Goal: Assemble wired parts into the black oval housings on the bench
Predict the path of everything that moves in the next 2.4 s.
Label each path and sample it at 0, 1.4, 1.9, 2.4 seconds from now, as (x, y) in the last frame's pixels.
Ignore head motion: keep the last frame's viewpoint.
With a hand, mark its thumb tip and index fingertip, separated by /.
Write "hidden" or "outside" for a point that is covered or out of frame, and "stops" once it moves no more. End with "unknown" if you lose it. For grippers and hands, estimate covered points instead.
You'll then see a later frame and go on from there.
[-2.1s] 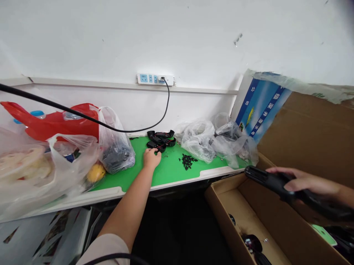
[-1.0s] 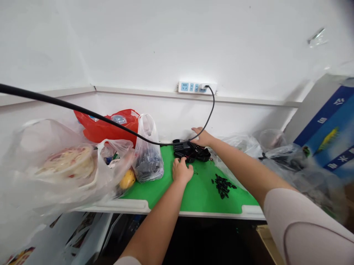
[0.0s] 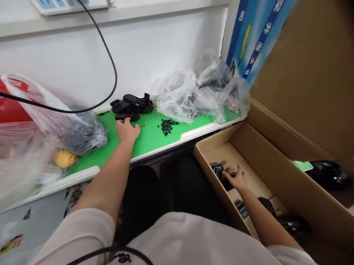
bunch of black wired housings: (222, 176) hidden hidden (216, 127)
right hand: (224, 172)/(239, 167) (207, 177)/(202, 175) unknown

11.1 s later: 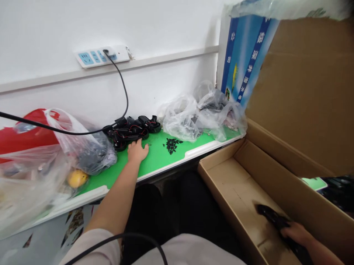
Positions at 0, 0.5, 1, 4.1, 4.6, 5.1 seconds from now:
bunch of black wired housings: hidden (289, 254) (248, 167) (144, 126) hidden hidden
left hand: (147, 145)/(140, 139) (148, 143)/(141, 138) (145, 146)/(139, 141) (147, 150)/(138, 145) (138, 134)/(139, 123) (133, 123)/(133, 123)

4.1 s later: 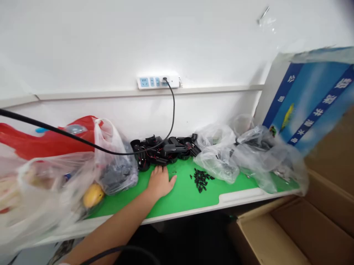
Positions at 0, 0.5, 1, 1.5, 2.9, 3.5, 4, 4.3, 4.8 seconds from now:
black oval housing with red wire: hidden (174, 148) (171, 141) (182, 142) (165, 152) (170, 157) (180, 164) stops
left hand: (175, 176)/(165, 166) (170, 155)/(172, 143) (168, 142)/(167, 142) (177, 140)/(178, 134) (168, 149)/(166, 146) (175, 153)/(173, 150) (182, 160)/(184, 157) (183, 160)/(185, 155) (186, 161)/(186, 158)

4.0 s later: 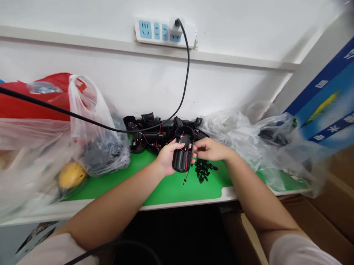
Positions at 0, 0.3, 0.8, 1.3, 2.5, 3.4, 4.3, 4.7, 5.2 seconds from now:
small black plastic clip: hidden hidden hidden (198, 142) (196, 147) (195, 145) (192, 147) (191, 147) (189, 146)
left hand: (186, 145)/(188, 142) (187, 145)/(189, 140) (190, 147)/(190, 144) (186, 145)/(185, 144) (186, 145)/(184, 144) (188, 146)/(184, 144) (191, 148)/(184, 140) (192, 148)/(185, 139) (189, 147)/(183, 135)
right hand: (197, 155)/(195, 156) (199, 158)/(194, 162) (195, 166)/(193, 167) (199, 143)/(195, 140) (198, 147)/(191, 143) (197, 147)/(193, 142) (194, 147)/(192, 148) (193, 148)/(192, 148) (189, 148)/(191, 157)

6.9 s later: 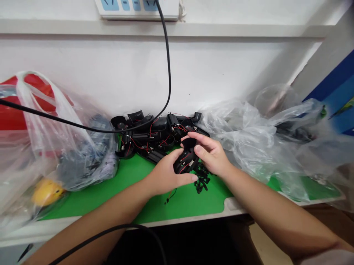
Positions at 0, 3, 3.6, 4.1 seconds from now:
black oval housing with red wire: (186, 158) (100, 263) hidden hidden
black oval housing with red wire: (199, 131) (199, 131) (195, 124) (198, 119)
left hand: (197, 177)/(192, 155) outside/(107, 240) unknown
right hand: (195, 149)/(187, 135) (207, 127)/(201, 121) (199, 136)/(204, 121) (192, 141)/(211, 121)

